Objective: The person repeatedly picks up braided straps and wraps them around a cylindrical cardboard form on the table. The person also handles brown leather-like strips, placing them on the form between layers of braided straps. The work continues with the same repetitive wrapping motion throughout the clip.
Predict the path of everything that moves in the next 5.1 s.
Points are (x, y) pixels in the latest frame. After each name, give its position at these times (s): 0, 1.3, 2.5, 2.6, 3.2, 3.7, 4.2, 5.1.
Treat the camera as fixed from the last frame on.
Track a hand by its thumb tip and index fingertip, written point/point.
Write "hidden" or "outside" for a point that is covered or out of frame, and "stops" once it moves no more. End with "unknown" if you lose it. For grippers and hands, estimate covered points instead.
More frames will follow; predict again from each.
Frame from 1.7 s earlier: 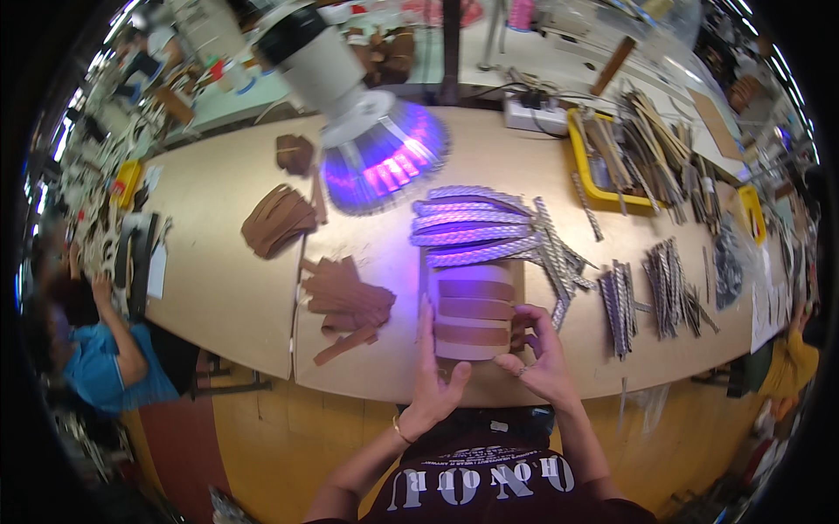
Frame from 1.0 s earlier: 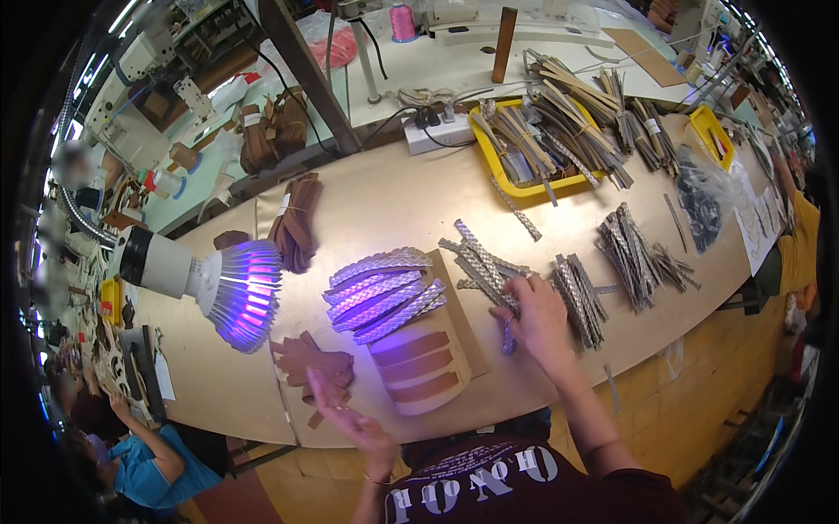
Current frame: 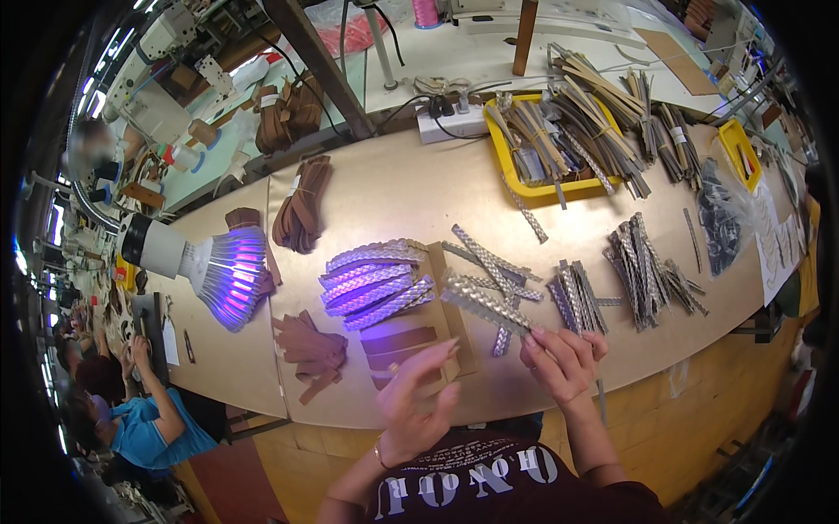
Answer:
silver braided strap: (488, 307) (386, 333) (369, 336) (387, 330) (386, 347) (387, 345) stops
left hand: (448, 383)/(440, 350) (380, 332)/(368, 291) (368, 357)/(347, 325) (362, 360)/(345, 337) (405, 373)/(392, 350) (407, 373)/(394, 351) (408, 374)/(396, 351) (385, 360)/(382, 341)
right hand: (528, 343)/(527, 340) (485, 331)/(470, 318) (411, 346)/(422, 332) (413, 335)/(428, 329) (404, 340)/(423, 344) (410, 334)/(432, 341) stops

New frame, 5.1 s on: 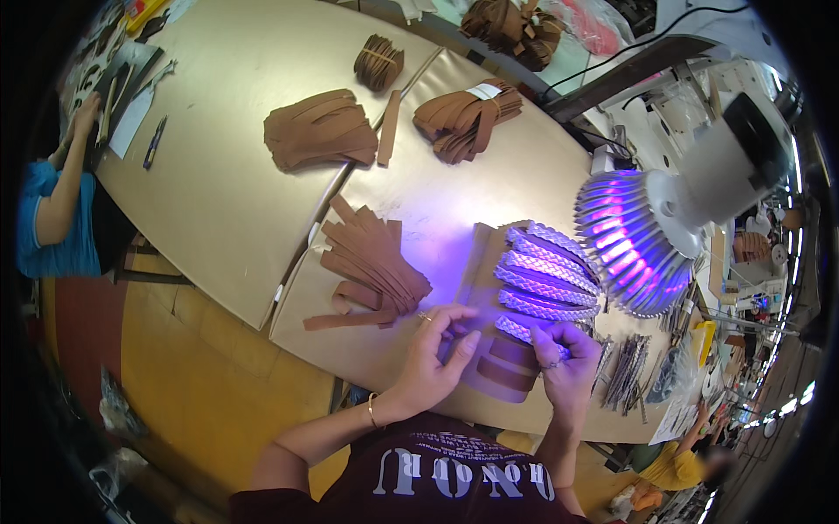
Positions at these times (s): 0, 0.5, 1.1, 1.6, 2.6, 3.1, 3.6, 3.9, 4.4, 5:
silver braided strap: (524, 334) (527, 338) (520, 339) (518, 338) (513, 332) (512, 331) (530, 339) (528, 343) (508, 336) (505, 328)
brown leather strip: hidden (508, 338) (498, 336) (496, 336) hidden hidden hidden (500, 341) (483, 334) (481, 326)
left hand: (479, 340)/(480, 317) (487, 342)/(498, 329) (481, 336)/(489, 324) (480, 338)/(487, 328) (476, 320)/(482, 317) (480, 316)/(475, 309) (495, 361)/(503, 329) (488, 362)/(500, 331) (484, 365)/(497, 332) (488, 382)/(507, 337)
right hand: (533, 333)/(536, 344) (536, 336)/(533, 345) (532, 338)/(528, 349) (524, 339)/(524, 347) (514, 334)/(518, 339) (513, 330)/(521, 338) (528, 340)/(541, 352) (544, 344)/(547, 357) (526, 338)/(527, 350) (531, 342)/(526, 350)

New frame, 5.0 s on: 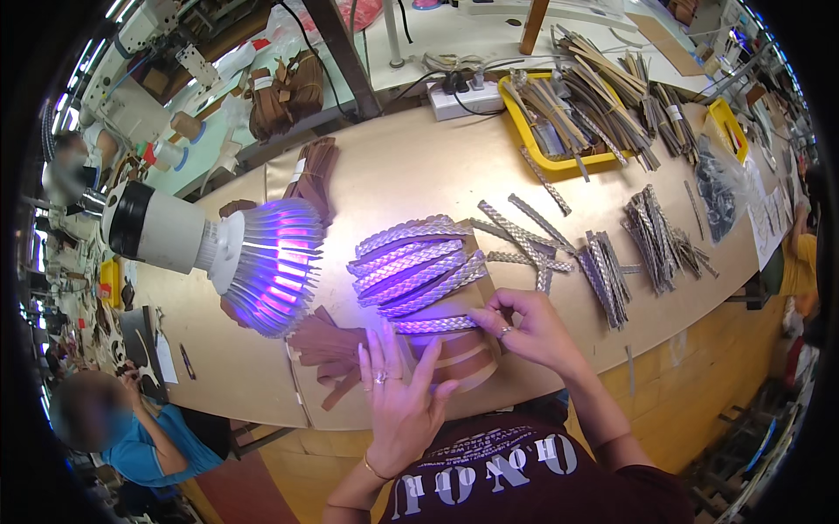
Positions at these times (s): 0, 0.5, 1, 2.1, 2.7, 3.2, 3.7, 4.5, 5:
silver braided strap: (443, 324) (448, 323) (445, 325) (441, 326) (417, 270) (418, 258) (418, 258) hidden hidden
brown leather strip: (442, 329) (448, 328) (446, 329) (441, 330) (417, 276) hidden hidden hidden hidden
brown leather strip: (458, 345) (458, 345) (458, 345) (458, 345) (458, 345) (445, 352) (446, 325) stops
silver braided strap: hidden hidden hidden hidden hidden hidden hidden (582, 277) (556, 289)
left hand: (453, 379)/(434, 336) (472, 376)/(445, 330) (475, 377)/(449, 334) (485, 384)/(452, 332) (407, 354)/(382, 321) (416, 359)/(405, 356) (382, 344)/(365, 330) (455, 384)/(456, 380) (486, 384)/(485, 361)
right hand: (472, 319)/(485, 325) (473, 312)/(480, 317) (472, 316)/(478, 320) (472, 316)/(480, 317) (476, 260)/(491, 261) (472, 349)/(487, 332) (543, 281)/(555, 276) (587, 306)/(596, 299) (559, 326)/(569, 310)

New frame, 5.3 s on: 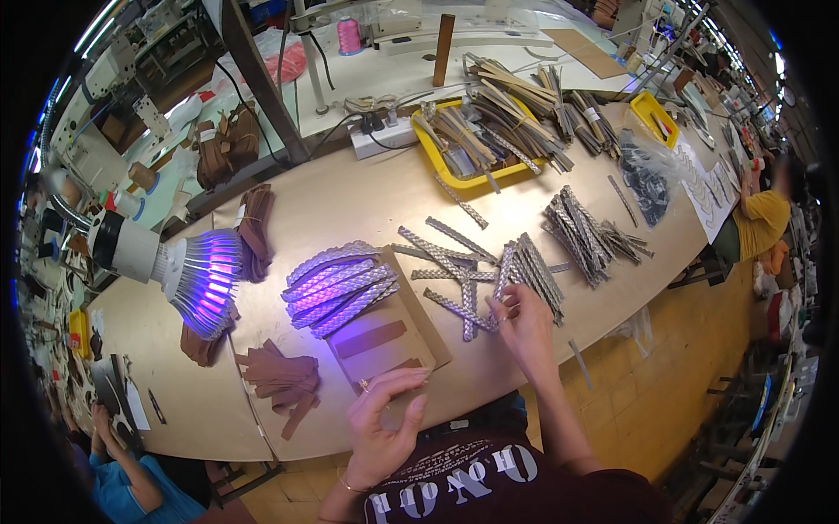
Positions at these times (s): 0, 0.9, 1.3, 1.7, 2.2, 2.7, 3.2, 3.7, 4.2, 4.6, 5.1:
silver braided strap: (503, 271) (514, 285) (515, 285) (515, 285) (520, 291) (520, 291) (421, 351) (370, 328) (357, 313) (358, 311) (370, 336)
silver braided strap: hidden (522, 276) (537, 285) (542, 277) hidden hidden hidden hidden hidden hidden hidden
left hand: (423, 396)/(419, 380) (524, 357)/(524, 313) (518, 353)/(516, 319) (517, 356)/(515, 325) (512, 350)/(506, 323) (515, 318)/(497, 285) (431, 373)/(377, 311) (323, 366)/(311, 327) (320, 349)/(319, 319) (328, 344)/(327, 322) (368, 371)/(350, 352)
right hand: (488, 304)/(506, 292) (525, 312)/(522, 290) (544, 309)/(544, 292) (557, 286)/(564, 277) (516, 312)/(526, 310) (511, 331)/(525, 301) (504, 318)/(502, 298) (405, 282)/(395, 282) (388, 300)/(386, 266) (391, 305)/(412, 244) (381, 342)/(395, 336)

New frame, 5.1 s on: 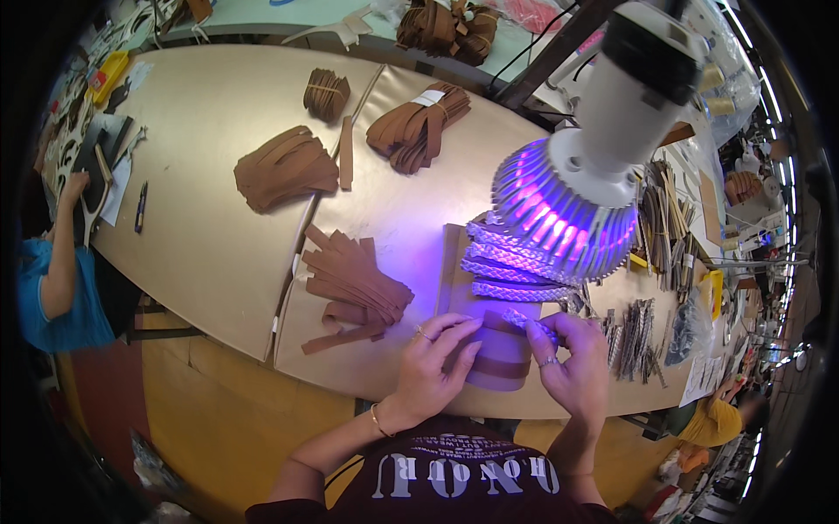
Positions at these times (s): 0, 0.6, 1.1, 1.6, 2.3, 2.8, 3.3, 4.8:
brown leather strip: (502, 325) (503, 332) (503, 329) (501, 329) (504, 331) (495, 327) (499, 327) (481, 324)
silver braided strap: (524, 322) (508, 327) (510, 325) (509, 325) (518, 328) (509, 324) (513, 325) (492, 320)
left hand: (480, 345)/(480, 319) (485, 354)/(487, 331) (485, 356)/(490, 331) (484, 354)/(488, 326) (475, 351)/(480, 319) (467, 350)/(472, 317) (481, 365)/(485, 327) (477, 362)/(483, 329)
right hand: (527, 332)/(538, 334) (512, 326)/(524, 328) (512, 324)/(525, 324) (507, 327)/(514, 323) (525, 331)/(541, 336) (519, 326)/(524, 330) (528, 328)/(534, 335) (501, 321)/(502, 334)

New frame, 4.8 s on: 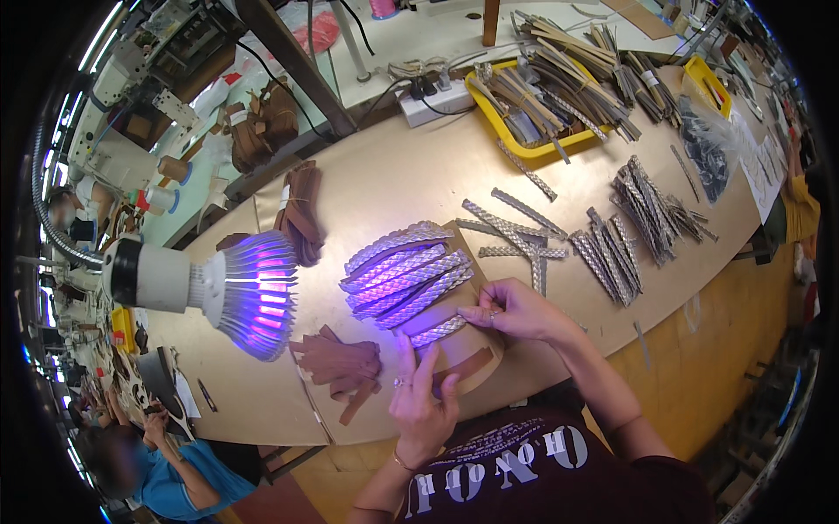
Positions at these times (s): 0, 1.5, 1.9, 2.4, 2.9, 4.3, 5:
brown leather strip: (468, 367) (468, 367) (448, 376) (447, 321) (439, 328) stops
silver braided strap: hidden hidden (553, 312) (553, 312) (544, 309) (519, 271) (519, 271)
silver braided strap: hidden hidden hidden hidden hidden (602, 256) (562, 275)
left hand: (451, 370)/(431, 343) (398, 381)/(389, 370) (431, 378)/(422, 374) (396, 349)/(389, 343) (365, 363)/(361, 352) (385, 376)/(381, 366) (573, 283)/(556, 254)
right hand: (461, 317)/(479, 323) (498, 316)/(509, 305) (473, 376)/(484, 355) (475, 312)/(481, 286) (554, 327)/(564, 306) (609, 270)/(621, 269) (588, 308)/(589, 313)

